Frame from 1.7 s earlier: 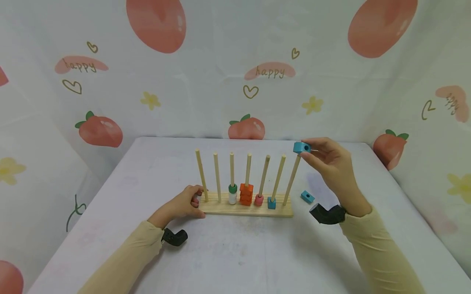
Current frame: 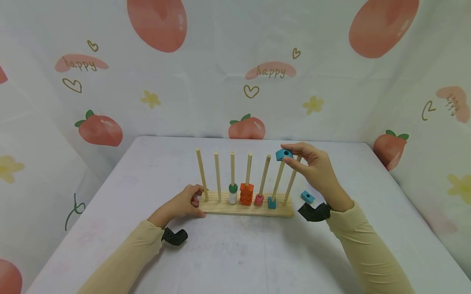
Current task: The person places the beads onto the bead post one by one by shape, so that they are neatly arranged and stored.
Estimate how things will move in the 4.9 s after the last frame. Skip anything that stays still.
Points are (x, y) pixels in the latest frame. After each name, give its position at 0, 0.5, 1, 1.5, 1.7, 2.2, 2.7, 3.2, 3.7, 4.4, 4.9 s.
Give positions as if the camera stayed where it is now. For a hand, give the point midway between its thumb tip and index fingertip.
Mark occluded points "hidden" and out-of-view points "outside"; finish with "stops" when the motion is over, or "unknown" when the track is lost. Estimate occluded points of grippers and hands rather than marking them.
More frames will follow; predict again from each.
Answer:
blue rectangular bead: (284, 155) (273, 199) stops
blue rectangular bead: (308, 197) (308, 197) (308, 197) (308, 197) (308, 197) (308, 197) (307, 196) (307, 195) (308, 189) (314, 170) (319, 163)
right hand: (282, 154) (284, 153) (284, 155) (295, 158) (303, 162) (306, 178) (304, 191) (302, 199) (304, 191) (310, 169) (316, 163)

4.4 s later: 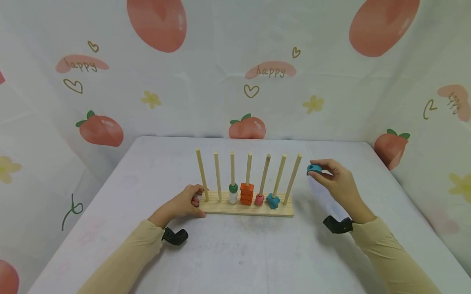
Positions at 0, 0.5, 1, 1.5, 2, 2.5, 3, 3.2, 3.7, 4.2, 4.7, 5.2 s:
blue rectangular bead: (314, 169) (319, 163) (319, 157) (315, 151) (301, 148) (290, 150) (287, 153) (287, 153) (285, 154) (283, 156) (281, 167) (273, 195)
right hand: (310, 169) (316, 163) (318, 157) (313, 151) (301, 148) (289, 151) (288, 153) (287, 154) (285, 154) stops

